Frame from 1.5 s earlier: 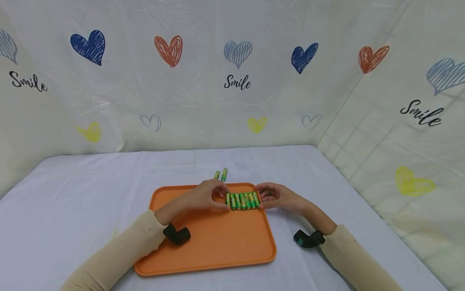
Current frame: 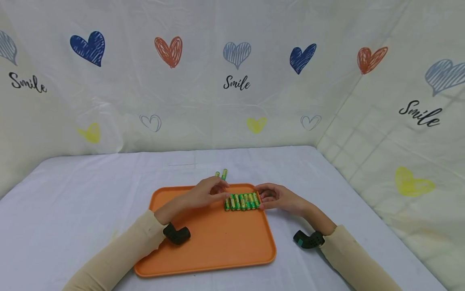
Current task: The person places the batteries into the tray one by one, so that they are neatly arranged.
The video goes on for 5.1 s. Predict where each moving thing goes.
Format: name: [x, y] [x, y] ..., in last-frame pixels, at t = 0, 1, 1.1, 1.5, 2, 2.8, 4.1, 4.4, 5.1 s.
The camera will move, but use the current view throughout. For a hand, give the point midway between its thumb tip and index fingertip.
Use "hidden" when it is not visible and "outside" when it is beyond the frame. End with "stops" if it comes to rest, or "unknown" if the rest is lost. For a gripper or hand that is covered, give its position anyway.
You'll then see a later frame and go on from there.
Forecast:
green and yellow battery: [217, 175] [217, 175] [217, 175] [216, 176] [216, 177] [216, 176] [221, 175] [223, 179] [223, 192]
left hand: [235, 193] [222, 178] [222, 178] [224, 177] [224, 178] [223, 178] [227, 177] [230, 181] [229, 195]

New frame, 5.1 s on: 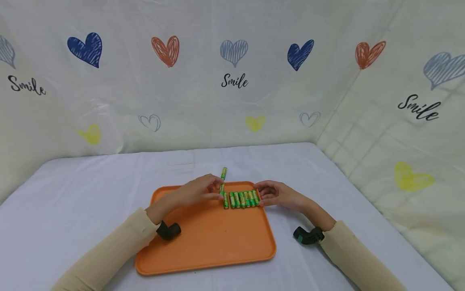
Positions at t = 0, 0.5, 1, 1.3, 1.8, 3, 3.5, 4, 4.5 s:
green and yellow battery: [222, 190] [223, 197] stops
left hand: [229, 193] [230, 198] [230, 202] [230, 202] [230, 195] [227, 178] [229, 176] [231, 174] [232, 174]

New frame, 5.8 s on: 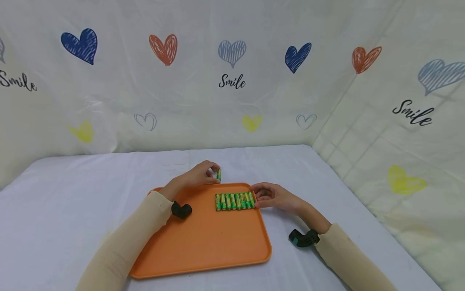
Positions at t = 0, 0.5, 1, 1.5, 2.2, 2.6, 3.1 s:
green and yellow battery: [219, 175] [215, 175] [214, 181] [213, 187] [214, 199] stops
left hand: [225, 175] [221, 177] [222, 181] [220, 190] [221, 202] [221, 206] [225, 204]

